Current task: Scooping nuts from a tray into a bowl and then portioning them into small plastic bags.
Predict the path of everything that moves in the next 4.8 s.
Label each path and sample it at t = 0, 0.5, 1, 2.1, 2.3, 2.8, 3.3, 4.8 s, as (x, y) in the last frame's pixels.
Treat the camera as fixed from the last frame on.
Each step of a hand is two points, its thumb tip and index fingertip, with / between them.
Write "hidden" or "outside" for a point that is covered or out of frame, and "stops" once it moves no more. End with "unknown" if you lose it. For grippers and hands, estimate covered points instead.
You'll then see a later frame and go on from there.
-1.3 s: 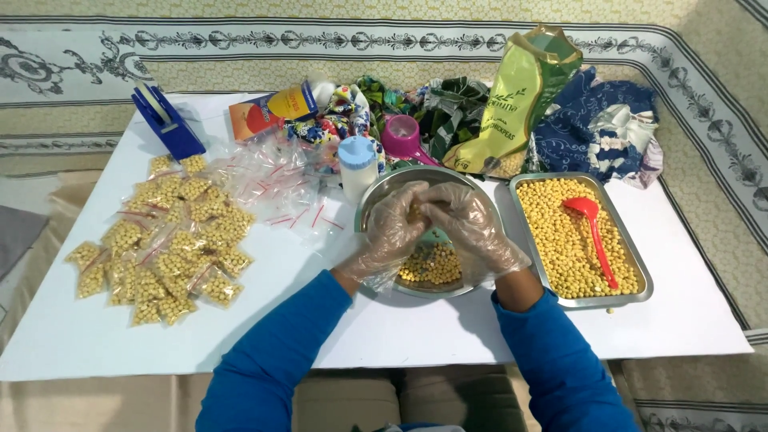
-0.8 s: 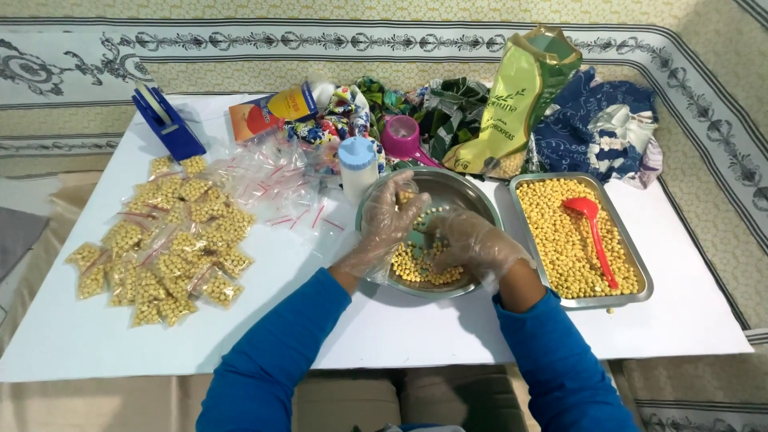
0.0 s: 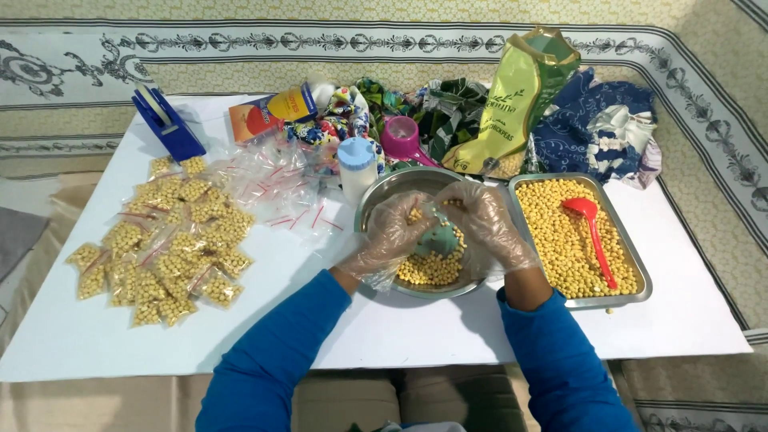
small clear zip bag of nuts: (415, 216) (418, 219) (419, 219) (425, 204) (424, 208) (425, 212) (427, 213) (218, 300)
left hand: (437, 217)/(429, 202) (432, 227)/(428, 215) (435, 227)/(422, 221) (431, 205)/(424, 191) (433, 205)/(427, 193) (423, 200)/(421, 195) (421, 198)/(420, 196) (199, 284)/(208, 288)
right hand: (446, 212)/(434, 202) (433, 216)/(423, 206) (436, 205)/(426, 191) (436, 203)/(428, 190) (433, 208)/(427, 200) (433, 204)/(429, 189) (433, 202)/(436, 187) (222, 281)/(223, 281)

